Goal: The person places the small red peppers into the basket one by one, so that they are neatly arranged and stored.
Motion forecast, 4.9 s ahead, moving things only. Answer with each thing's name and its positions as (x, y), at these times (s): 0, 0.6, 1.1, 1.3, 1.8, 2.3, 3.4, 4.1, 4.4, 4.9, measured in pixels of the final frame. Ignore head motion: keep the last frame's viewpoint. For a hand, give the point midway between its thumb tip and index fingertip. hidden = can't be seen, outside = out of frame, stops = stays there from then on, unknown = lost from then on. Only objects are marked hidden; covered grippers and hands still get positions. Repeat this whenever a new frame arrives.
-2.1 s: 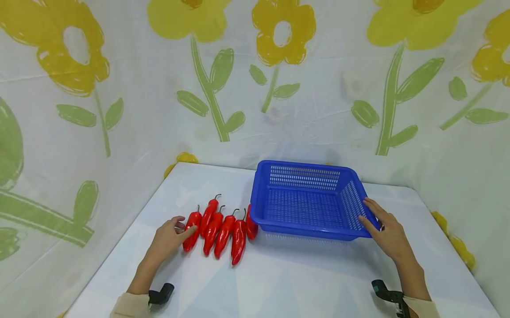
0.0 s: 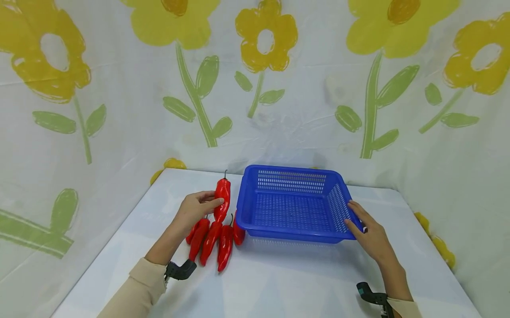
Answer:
small red pepper: (222, 199) (251, 194) (265, 193) (271, 191) (288, 192) (303, 193) (319, 200) (322, 209) (322, 212) (325, 215)
left hand: (217, 197) (248, 191) (262, 189) (268, 189) (285, 188) (301, 192) (316, 201) (319, 208) (317, 211) (317, 205)

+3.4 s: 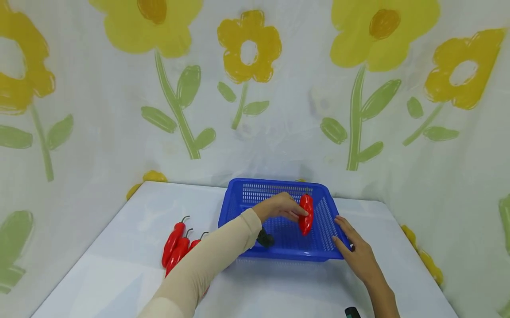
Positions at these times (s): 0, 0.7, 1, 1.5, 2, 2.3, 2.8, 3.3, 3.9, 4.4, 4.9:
small red pepper: (306, 214) (309, 223) (309, 226) (312, 229) stops
left hand: (302, 215) (306, 222) (304, 224) (304, 219) (295, 206) (285, 199) (263, 203) (231, 205) (204, 211) (182, 210) (172, 217)

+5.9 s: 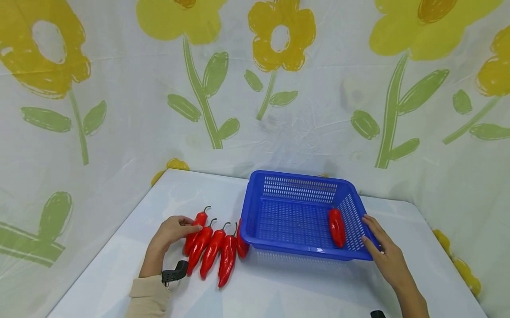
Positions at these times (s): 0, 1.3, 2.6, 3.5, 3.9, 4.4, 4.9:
small red pepper: (195, 231) (204, 216) (251, 203) (277, 199) (288, 202) (299, 204) (307, 211)
left hand: (193, 228) (201, 212) (248, 195) (275, 193) (286, 196) (297, 199) (306, 206)

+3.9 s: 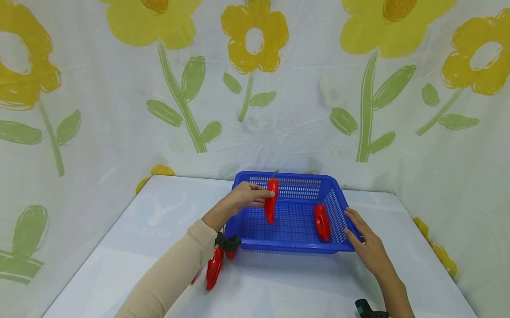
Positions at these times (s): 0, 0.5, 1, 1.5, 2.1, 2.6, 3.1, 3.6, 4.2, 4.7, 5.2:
small red pepper: (271, 201) (282, 202) (290, 209) (298, 213) (302, 219) (308, 219) stops
left hand: (269, 194) (281, 197) (290, 203) (298, 206) (302, 212) (305, 213) (296, 204) (290, 196) (271, 198) (258, 199) (246, 199)

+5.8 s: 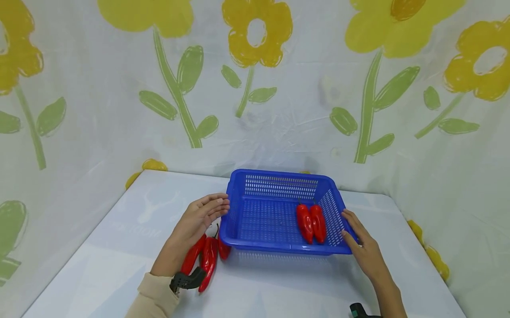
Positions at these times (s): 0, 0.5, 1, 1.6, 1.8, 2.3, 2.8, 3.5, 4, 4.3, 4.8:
small red pepper: (192, 255) (192, 255) (192, 255) (192, 255) (192, 255) (192, 255) (166, 258) (165, 259) (162, 250) (169, 239) (185, 225)
left hand: (222, 199) (198, 195) (186, 203) (173, 217) (174, 224) (180, 236) (177, 242) (177, 243) (175, 234) (181, 222) (195, 207)

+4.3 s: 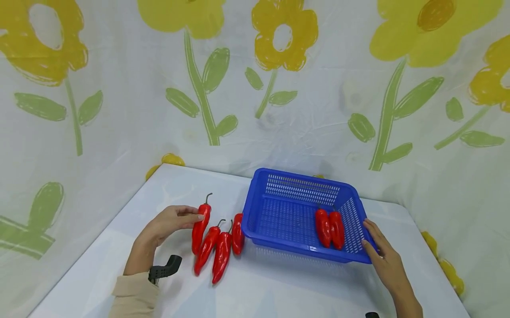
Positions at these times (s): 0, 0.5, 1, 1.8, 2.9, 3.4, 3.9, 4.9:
small red pepper: (200, 227) (216, 214) (230, 205) (264, 197) (300, 210) (303, 216) (306, 221) (309, 224)
left hand: (198, 216) (213, 202) (227, 195) (262, 187) (299, 200) (303, 206) (306, 212) (304, 204)

